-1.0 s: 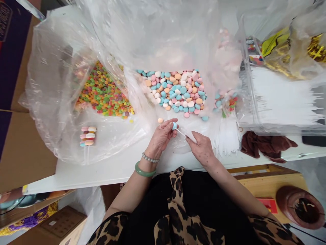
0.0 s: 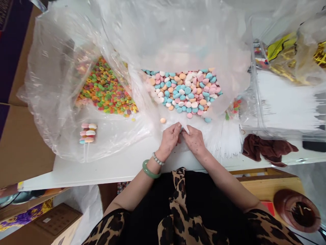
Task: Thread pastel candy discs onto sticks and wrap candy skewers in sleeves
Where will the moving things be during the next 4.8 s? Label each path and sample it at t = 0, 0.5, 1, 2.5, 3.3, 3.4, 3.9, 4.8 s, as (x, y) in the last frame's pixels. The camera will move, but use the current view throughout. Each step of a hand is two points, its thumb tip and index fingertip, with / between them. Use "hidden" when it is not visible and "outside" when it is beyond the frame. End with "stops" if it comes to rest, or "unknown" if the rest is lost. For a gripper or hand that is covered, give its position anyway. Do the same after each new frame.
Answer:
bunch of white sticks: (186, 129) (191, 134) (192, 135) (181, 140) (183, 136) (190, 135) (206, 128) (209, 130)
white skewer stick: (185, 135) (185, 136) (185, 135) (173, 141) (176, 137) (180, 134) (194, 129) (197, 131)
blue candy disc: (179, 131) (180, 133) (181, 133) (170, 139) (174, 136) (179, 133) (194, 128) (196, 130)
left hand: (180, 125)/(182, 128) (131, 119)/(132, 118) (126, 111)/(127, 113) (162, 131)/(163, 134) (174, 130)/(172, 137) (173, 126)/(173, 129) (176, 116)/(177, 115) (176, 121)/(177, 114)
right hand: (184, 131)/(183, 134) (183, 137)/(184, 137) (183, 137)/(185, 136) (177, 142)/(175, 144) (177, 139)/(178, 142) (181, 136)/(183, 138) (194, 133)/(196, 133) (197, 135)/(197, 135)

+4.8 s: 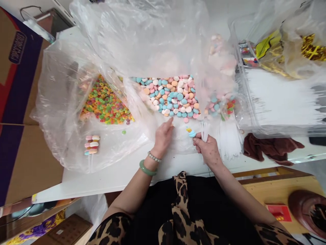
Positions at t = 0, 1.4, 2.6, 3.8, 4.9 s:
bunch of white sticks: (204, 133) (186, 136) (186, 141) (178, 147) (211, 135)
white skewer stick: (193, 135) (180, 136) (175, 140) (166, 146) (198, 131)
blue candy disc: (192, 134) (181, 136) (176, 141) (168, 147) (199, 133)
peach candy disc: hidden hidden (173, 138) (163, 141) (195, 127)
left hand: (172, 127)/(172, 119) (176, 133)/(177, 127) (134, 131)/(136, 134) (156, 138)/(158, 139) (177, 133)/(176, 134)
right hand: (193, 139)/(194, 139) (180, 139)/(180, 141) (177, 145)/(180, 144) (170, 151)/(171, 154) (201, 138)/(202, 137)

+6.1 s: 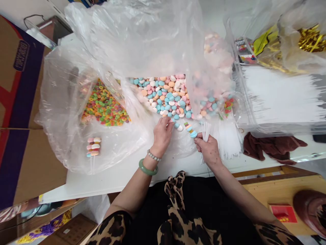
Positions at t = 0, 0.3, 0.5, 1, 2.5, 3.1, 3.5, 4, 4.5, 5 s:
bunch of white sticks: (205, 133) (205, 134) (203, 134) (187, 147) hidden hidden (122, 154) (127, 159) (133, 162) (184, 149)
white skewer stick: (192, 132) (191, 132) (189, 134) (174, 143) (163, 152) (150, 151) (113, 151) (84, 153) stops
blue candy disc: (194, 134) (193, 135) (191, 136) (178, 145) (165, 158) (152, 157) (111, 154) (82, 156) stops
peach candy disc: (190, 129) (189, 129) (186, 130) (171, 140) (162, 151) (150, 150) (110, 148) (82, 149) (84, 150) (84, 150)
blue and white candy disc: hidden hidden hidden (161, 131) (160, 145) (147, 143) (108, 143) (81, 143) (85, 143) (85, 143)
left hand: (172, 123)/(172, 122) (174, 123)/(177, 122) (176, 125)/(179, 123) (159, 129)/(161, 129) (152, 148)/(154, 146) (138, 148)/(139, 147) (108, 160)/(117, 160) (81, 162)/(88, 159) (116, 159)/(119, 161) (152, 145)/(153, 154)
right hand: (195, 139)/(196, 138) (195, 139)/(196, 138) (193, 140)/(193, 139) (182, 148)/(182, 151) unknown

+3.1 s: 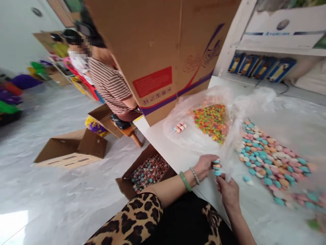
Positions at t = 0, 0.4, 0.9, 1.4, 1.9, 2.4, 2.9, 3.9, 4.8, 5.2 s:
bunch of white sticks: hidden (208, 151) (204, 155) (210, 162) (262, 200) (293, 220) (278, 210) (273, 208) (256, 199) (257, 197)
white skewer stick: (217, 168) (200, 142) (176, 125) stops
white skewer stick: hidden hidden hidden hidden (239, 194) (275, 225) (264, 216) (261, 201) (246, 187) (247, 185)
blue candy disc: (218, 173) (200, 143) (175, 126) stops
blue and white candy disc: (248, 180) (248, 180) (248, 180) (248, 180) (248, 180) (245, 177) (241, 174) (236, 174) (233, 165) (232, 161)
peach candy disc: (216, 167) (200, 139) (178, 122) stops
blue and white candy disc: (216, 161) (200, 136) (180, 120) stops
left hand: (218, 158)/(218, 158) (204, 146)/(201, 150) (175, 128)/(175, 130) (205, 149)/(202, 152) (239, 169)/(233, 173) (247, 183)/(248, 183) (239, 172)/(240, 171) (236, 174)/(237, 175) (232, 173)/(236, 174) (236, 166)/(237, 164)

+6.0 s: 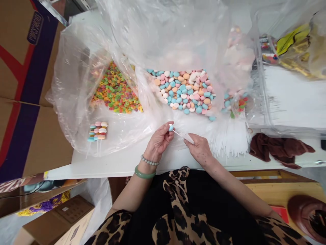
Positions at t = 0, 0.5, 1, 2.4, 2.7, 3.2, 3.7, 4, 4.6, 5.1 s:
bunch of white sticks: (188, 138) (182, 135) (185, 132) (186, 134) (185, 135) (179, 140) (180, 138) (179, 138) (185, 134) (188, 136)
white skewer stick: (179, 135) (178, 135) (178, 134) (179, 137) (178, 137) (172, 140) (173, 139) (173, 138) (176, 135) (177, 134)
blue and white candy disc: (171, 127) (173, 130) (175, 132) (176, 135) (175, 135) (170, 139) (171, 138) (170, 136) (174, 133) (176, 133)
left hand: (171, 124)/(172, 123) (175, 127)/(178, 127) (140, 114)/(142, 112) (147, 113)/(150, 116) (145, 117)/(144, 121) (159, 132)/(161, 135) (163, 133)/(165, 134) (165, 129)/(166, 133) (168, 126)/(168, 127) (169, 126)/(169, 129)
right hand: (186, 140)/(181, 140) (183, 137)/(180, 141) (179, 136)/(178, 136) (179, 139)/(179, 139) (178, 139)/(178, 139) (176, 142)/(174, 147) (176, 141)/(176, 145) (176, 139)/(175, 143) (178, 138)/(177, 140) (180, 138)/(179, 141)

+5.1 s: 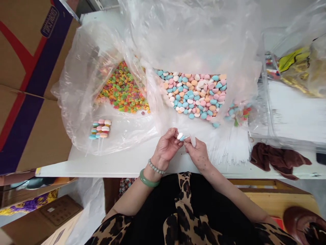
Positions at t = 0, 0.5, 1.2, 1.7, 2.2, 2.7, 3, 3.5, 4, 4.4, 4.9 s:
bunch of white sticks: (193, 141) (192, 140) (215, 132) (217, 131) (218, 131) (216, 131) (215, 132) (196, 144) (195, 144) (189, 141) (191, 140)
white skewer stick: (182, 138) (183, 139) (204, 133) (205, 133) (205, 132) (204, 132) (203, 133) (185, 138) stops
blue and white candy disc: (181, 137) (182, 137) (203, 131) (204, 130) (205, 130) (204, 130) (202, 131) (188, 141) (188, 142) (184, 140) (185, 140)
blue and pink candy disc: hidden hidden hidden hidden hidden hidden hidden (176, 128) (179, 131) (182, 133) (184, 131)
left hand: (176, 130)/(176, 132) (182, 131)/(181, 133) (190, 123)/(193, 118) (188, 126)/(188, 126) (194, 113)/(197, 108) (184, 131)/(187, 132) (185, 133)/(189, 128) (176, 123)/(180, 124) (178, 127)/(182, 127) (182, 131)/(185, 131) (182, 131)/(186, 131)
right hand: (185, 142)/(184, 145) (183, 141)/(183, 145) (203, 135)/(205, 137) (204, 134)/(206, 137) (206, 134)/(207, 136) (205, 134)/(206, 136) (203, 136)/(204, 137) (192, 145)/(192, 150) (192, 145)/(192, 150) (188, 142)/(186, 144) (190, 143)/(186, 145)

